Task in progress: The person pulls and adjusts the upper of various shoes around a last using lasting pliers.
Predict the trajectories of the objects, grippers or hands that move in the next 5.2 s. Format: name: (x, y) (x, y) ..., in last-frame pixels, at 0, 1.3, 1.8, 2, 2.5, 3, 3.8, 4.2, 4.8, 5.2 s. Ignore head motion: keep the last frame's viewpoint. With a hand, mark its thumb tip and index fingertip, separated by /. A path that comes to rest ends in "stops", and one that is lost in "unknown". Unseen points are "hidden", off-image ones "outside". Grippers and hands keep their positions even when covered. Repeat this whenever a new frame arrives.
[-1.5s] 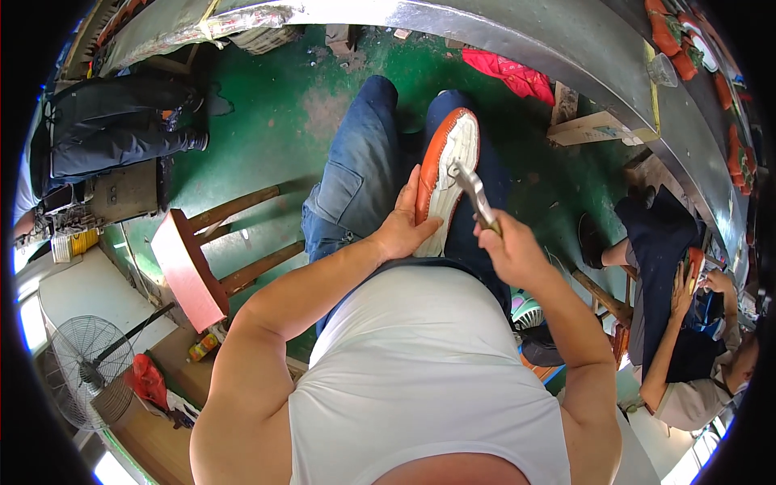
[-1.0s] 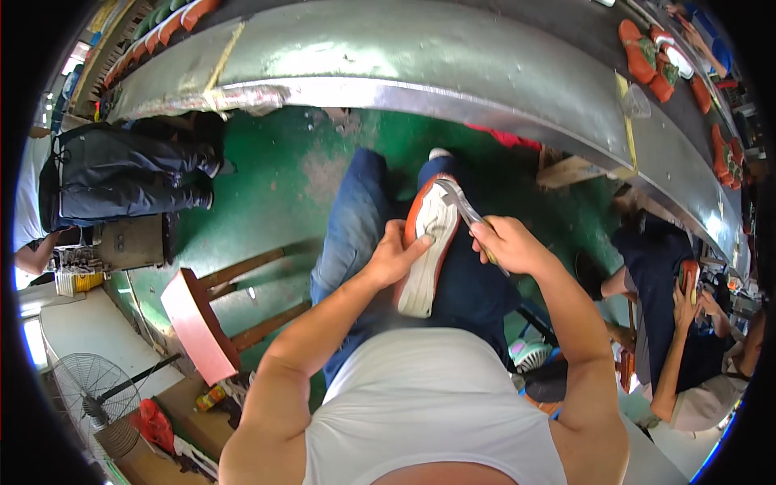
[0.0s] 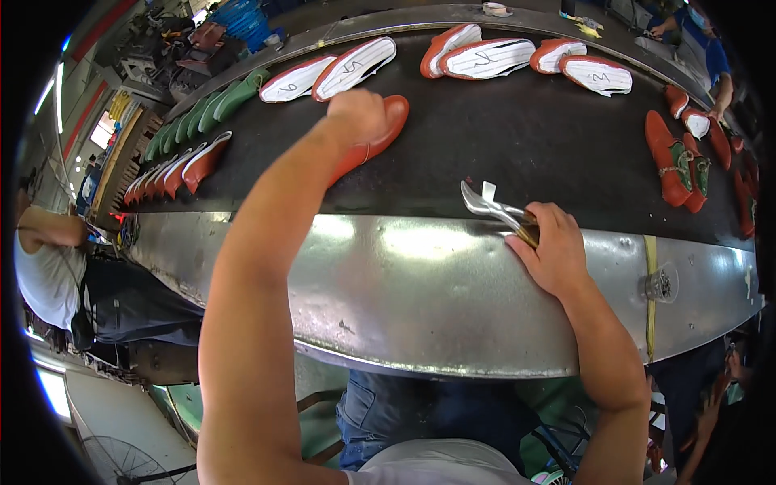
metal lasting pliers: (497, 210) (495, 262) (504, 434) (462, 452) (428, 433) (426, 438) (476, 423) (457, 443) (450, 415) (451, 394)
orange shoe on green last: (370, 136) (347, 174) (347, 174) (347, 174) (347, 174) (347, 174) hidden hidden hidden hidden
orange shoe on last, marked 5: (354, 67) (413, 438) (431, 434) (416, 450) (406, 448) (404, 439) (437, 428) (449, 425) (435, 420) (430, 420)
left hand: (390, 110)/(367, 92) (397, 464)/(381, 416) (451, 423)/(449, 383) (417, 443)/(405, 399) (392, 429)/(388, 402) (384, 413)/(382, 391) (420, 450)/(425, 408) (441, 453)/(425, 411) (415, 421)/(412, 400) (428, 425)/(429, 399)
right hand: (511, 241)/(527, 212) (510, 295)/(532, 267) (496, 462)/(496, 450) (468, 477)/(467, 465) (438, 458)/(440, 452) (443, 459)/(450, 449) (468, 438)/(468, 431) (479, 457)/(478, 437) (468, 434)/(472, 416) (460, 423)/(468, 415)

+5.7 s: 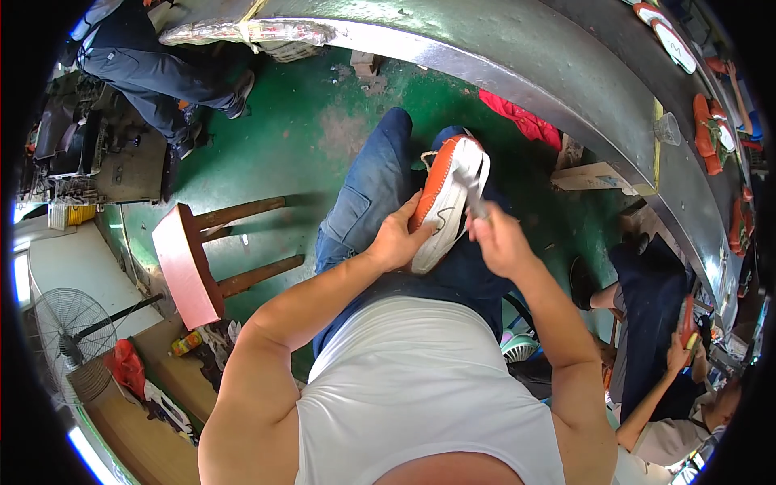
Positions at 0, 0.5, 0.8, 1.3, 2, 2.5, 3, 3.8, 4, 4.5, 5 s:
metal lasting pliers: (473, 194) (515, 222) (493, 222) (461, 211) (469, 228) (476, 179) (457, 236) (462, 275) (471, 273) (471, 190) (473, 223)
orange shoe on last, marked 5: (450, 201) (453, 168) (434, 212) (436, 218) (441, 214) (441, 213) (442, 217) (448, 214) (459, 211) (446, 214) (439, 209)
left hand: (433, 233)/(420, 192) (468, 166)/(450, 104) (446, 144)/(453, 161) (421, 187)/(433, 184) (455, 182)/(451, 177) (463, 192)/(450, 184) (468, 196)/(455, 188) (457, 226)/(440, 179) (453, 239)/(439, 183) (440, 244)/(419, 188) (431, 238)/(415, 190)
right hand: (467, 221)/(475, 221) (501, 246)/(496, 233) (495, 256)/(496, 235) (478, 238)/(489, 234) (468, 240)/(463, 250) (489, 199)/(497, 214) (487, 255)/(488, 232) (486, 294)/(491, 282) (485, 294)/(478, 302) (482, 212)/(485, 230) (482, 244)/(477, 257)

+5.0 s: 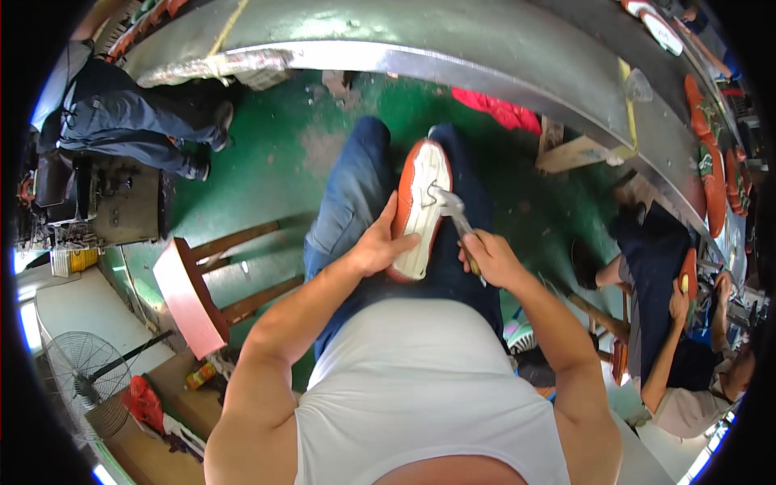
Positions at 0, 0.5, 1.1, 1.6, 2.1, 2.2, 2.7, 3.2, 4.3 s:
metal lasting pliers: (457, 218) (453, 269) (464, 272) (464, 272) (464, 272) (464, 272) (464, 272) (456, 266) (506, 251)
orange shoe on last, marked 5: (421, 209) (403, 83) (418, 83) (414, 80) outside outside outside stops
left hand: (415, 239)/(394, 194) (351, 77)/(425, 77) (374, 92)/(428, 80) (367, 90)/(431, 92) outside outside (445, 5)/outside (315, 254)/(304, 247) (295, 285)/(280, 264)
right hand: (467, 237)/(466, 251) (464, 283)/(479, 272) (450, 131)/(439, 87) (491, 25)/(462, 29) (535, 76)/(558, 59) (537, 81)/(561, 65) (539, 76)/(562, 63) (483, 290)/(482, 254) (501, 277)/(507, 269)

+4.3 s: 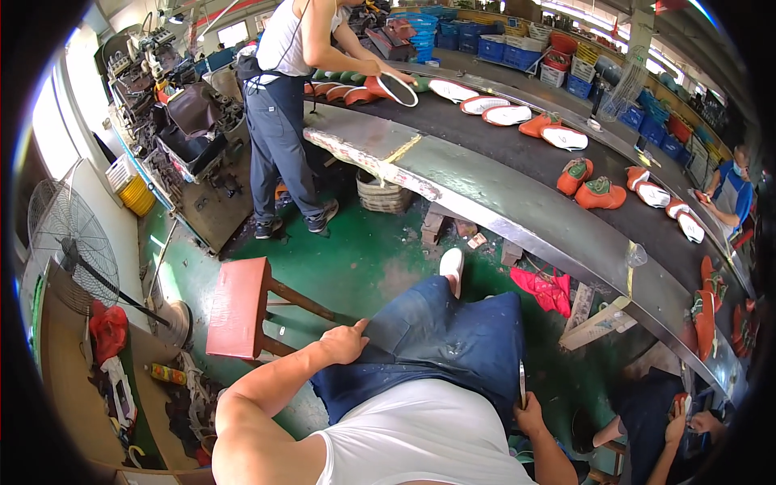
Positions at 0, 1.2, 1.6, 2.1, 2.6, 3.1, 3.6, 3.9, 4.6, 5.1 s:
metal lasting pliers: (523, 386) (564, 367) (550, 218) (500, 99) (470, 116) (488, 111) (487, 106) (493, 106) (547, 182) (562, 328)
orange shoe on last, marked 2: (452, 90) (452, 90) (452, 90) (452, 90) (452, 90) (452, 90) (452, 90) (460, 89) (520, 174) (481, 327)
orange shoe with white insole: (483, 104) (483, 104) (483, 104) (483, 104) (495, 111) (518, 113) (518, 113) (518, 113) (518, 113) hidden
left hand: (368, 340)/(361, 323) (382, 315)/(386, 300) (454, 206)/(454, 197) (470, 161)/(465, 157) (470, 164)/(465, 159) (469, 165)/(465, 157) (469, 165)/(465, 157) (470, 166)/(466, 158) (505, 238)/(491, 191) (494, 336)/(485, 307)
right hand: (514, 406)/(519, 401) (553, 401)/(552, 392) (546, 235)/(539, 238) (489, 113)/(488, 115) (468, 115)/(468, 119) (487, 114)/(485, 116) (488, 106)/(485, 106) (489, 108)/(486, 109) (547, 200)/(533, 201) (547, 349)/(543, 340)

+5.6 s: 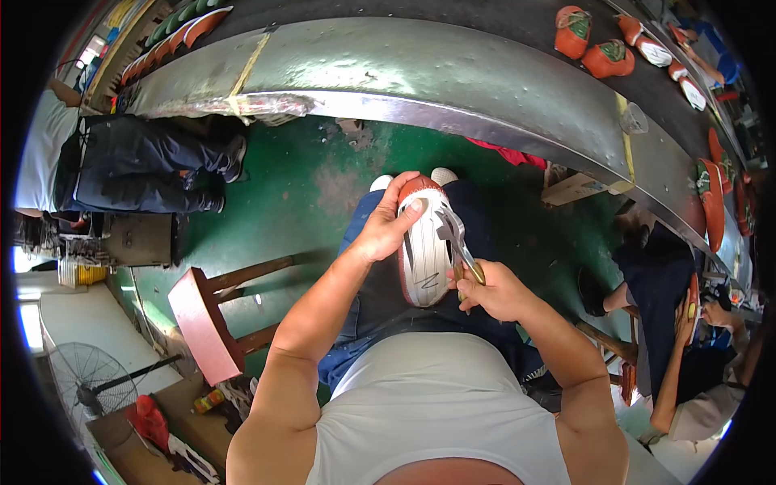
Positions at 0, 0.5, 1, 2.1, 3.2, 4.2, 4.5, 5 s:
metal lasting pliers: (458, 246) (478, 195) (437, 225) (457, 210) (482, 272) (467, 240) (473, 187) (458, 246)
orange shoe on last, marked 2: (426, 241) (404, 244) (400, 242) (408, 240) (439, 246) (438, 234) (433, 233) (440, 238)
left hand: (423, 205)/(419, 172) (400, 208)/(396, 183) (399, 204)/(397, 183) (399, 233)/(388, 209) (424, 287)/(416, 238) (435, 248)/(436, 217) (439, 248)/(443, 216) (432, 281)/(411, 232)
right hand: (459, 282)/(451, 276) (475, 229)/(467, 228) (437, 251)/(440, 252) (440, 247)/(461, 237) (492, 291)/(489, 271) (480, 262)/(483, 253) (476, 225)/(479, 220) (471, 264)/(478, 262)

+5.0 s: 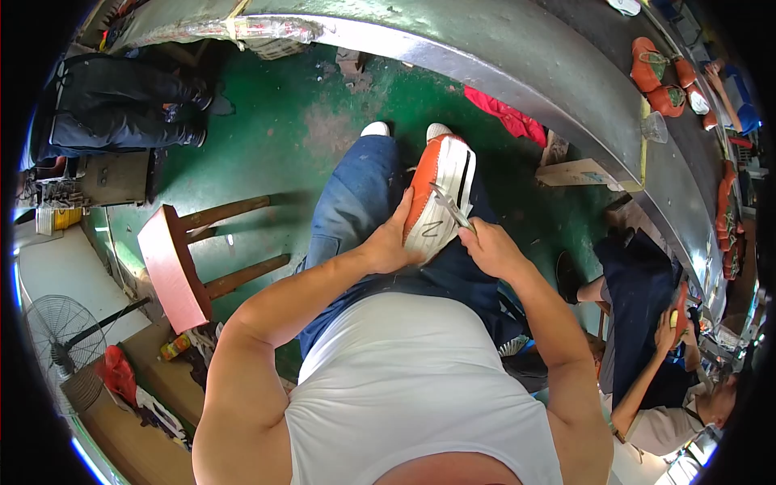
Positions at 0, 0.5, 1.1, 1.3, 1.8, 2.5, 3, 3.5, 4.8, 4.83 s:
metal lasting pliers: (452, 209) (502, 226) (464, 213) (458, 203) (450, 220) (474, 194) (438, 239) (443, 276) (560, 14) (561, 13)
orange shoe on last, marked 2: (439, 198) (444, 184) (442, 209) (433, 207) (431, 208) (431, 210) (429, 211) (437, 210) outside outside
left hand: (421, 242)/(405, 186) (481, 156)/(461, 130) (420, 221)/(420, 213) (413, 184)/(424, 183) (435, 180)/(438, 171) (446, 191)/(440, 184) (443, 191)/(438, 185) (441, 218)/(432, 180) outside outside
right hand: (464, 230)/(471, 229) (487, 255)/(486, 246) (481, 249)/(484, 235) (473, 232)/(486, 229) (449, 243)/(442, 244) (478, 222)/(485, 232) (460, 262)/(461, 247) (468, 293)/(469, 284) (565, 32)/(581, 28) (564, 31)/(580, 28)

